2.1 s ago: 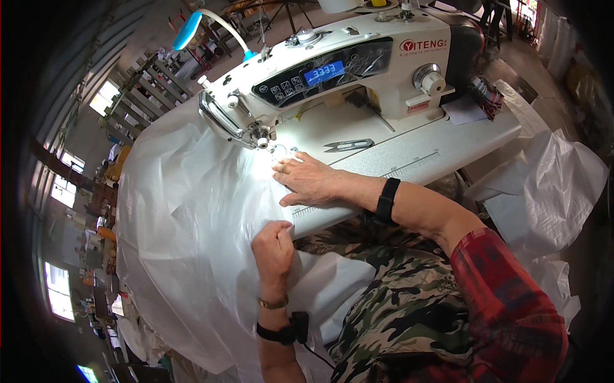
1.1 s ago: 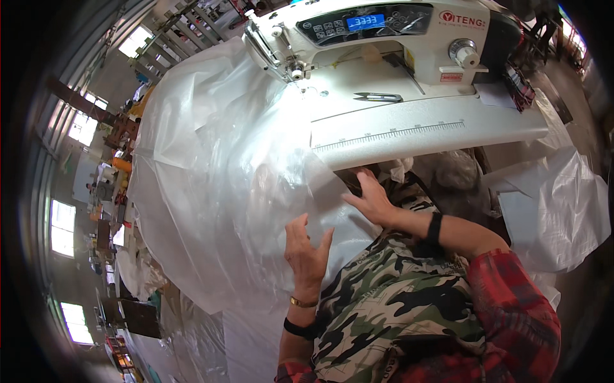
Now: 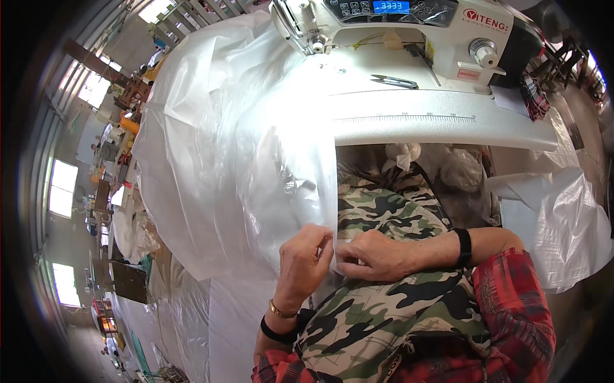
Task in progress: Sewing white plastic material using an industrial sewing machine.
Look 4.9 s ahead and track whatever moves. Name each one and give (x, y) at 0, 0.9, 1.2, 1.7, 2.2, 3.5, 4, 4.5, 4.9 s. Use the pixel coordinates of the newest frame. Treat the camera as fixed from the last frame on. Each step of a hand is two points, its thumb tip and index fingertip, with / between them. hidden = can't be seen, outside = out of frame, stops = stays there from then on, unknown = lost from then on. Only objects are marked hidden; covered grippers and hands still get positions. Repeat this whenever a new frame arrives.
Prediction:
large translucent white plastic sheet: (235, 153) (229, 145) (221, 159) (227, 169) (223, 156) (229, 125) (232, 137) (218, 140) (225, 127)
left hand: (326, 237)/(327, 235) (313, 249)/(312, 249) (327, 250)/(325, 251) (333, 251)/(329, 245) (326, 249)/(325, 228) (317, 116)/(319, 116) (345, 217)/(348, 207) (353, 205)/(353, 189) (263, 198)/(262, 196)
right hand: (343, 268)/(348, 262) (292, 242)/(285, 235) (343, 164)/(344, 160) (331, 101)/(326, 101) (324, 105)/(319, 98) (315, 110)/(318, 88) (323, 86)/(325, 83) (327, 128)/(326, 121) (334, 150)/(332, 149)

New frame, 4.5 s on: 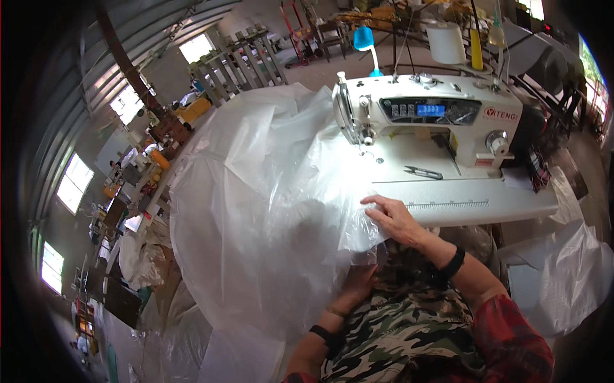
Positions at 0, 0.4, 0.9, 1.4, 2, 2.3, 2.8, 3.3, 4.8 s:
large translucent white plastic sheet: (264, 206) (267, 194) (271, 211) (273, 213) (274, 212) (276, 210) (274, 214) stops
left hand: (376, 278)/(377, 264) (291, 264)/(289, 262) (371, 305)/(374, 297) (349, 230)/(345, 215) (370, 247)/(373, 238) (368, 261)/(364, 259) (376, 251)/(382, 248) (377, 259)/(379, 263) (374, 235)/(373, 232)
right hand: (367, 212)/(365, 204) (369, 230)/(366, 229) (364, 239)/(360, 235) (371, 239)/(368, 229) (375, 243)/(378, 246) (375, 244)/(380, 251) (379, 239)/(383, 250) (381, 237)/(382, 255) (378, 245)/(385, 247)

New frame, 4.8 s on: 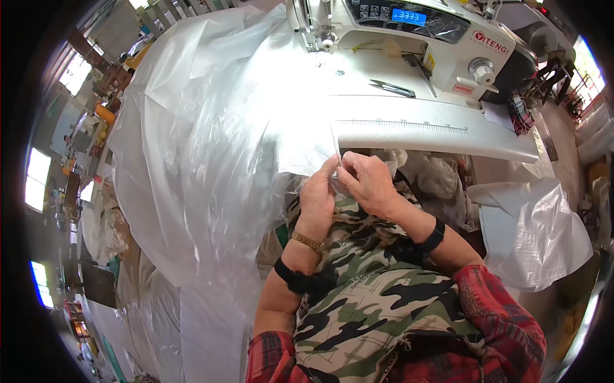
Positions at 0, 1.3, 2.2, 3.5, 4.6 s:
large translucent white plastic sheet: (213, 142) (211, 138) (216, 128) (205, 114) (210, 104)
left hand: (334, 157)/(332, 154) (340, 187)/(341, 184) (318, 174)/(322, 170) (310, 93)/(307, 94) (306, 89)/(301, 87)
right hand: (339, 168)/(347, 171) (325, 150)/(332, 164) (323, 130)/(334, 131) (322, 100)/(320, 94) (314, 91)/(315, 89)

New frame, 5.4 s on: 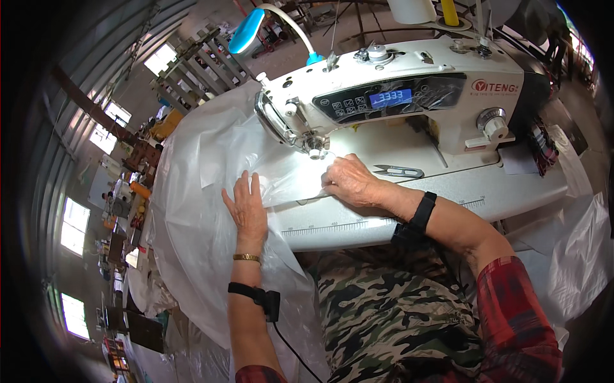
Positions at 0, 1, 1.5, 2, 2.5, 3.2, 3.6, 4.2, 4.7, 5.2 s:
large translucent white plastic sheet: (223, 215) (223, 214) (225, 212) (223, 213) (225, 210) (226, 207) (227, 205) (227, 203) (223, 206) (221, 227)
left hand: (259, 201)/(255, 172) (320, 186)/(319, 189) (322, 184)/(314, 183) (317, 187)/(318, 183) (317, 188)/(318, 186) (313, 178)/(315, 176) (313, 176)/(315, 174) (315, 173)/(315, 169) (317, 173)/(319, 170) (226, 192)/(199, 170)
right hand: (326, 187)/(327, 186) (327, 183)/(330, 180) (330, 182)/(333, 177) (331, 182)/(331, 181) (334, 183)/(333, 183) (333, 177)/(334, 174) (333, 176)/(336, 175) (335, 175)/(339, 174) (340, 173)/(341, 172) (343, 172)/(340, 166)

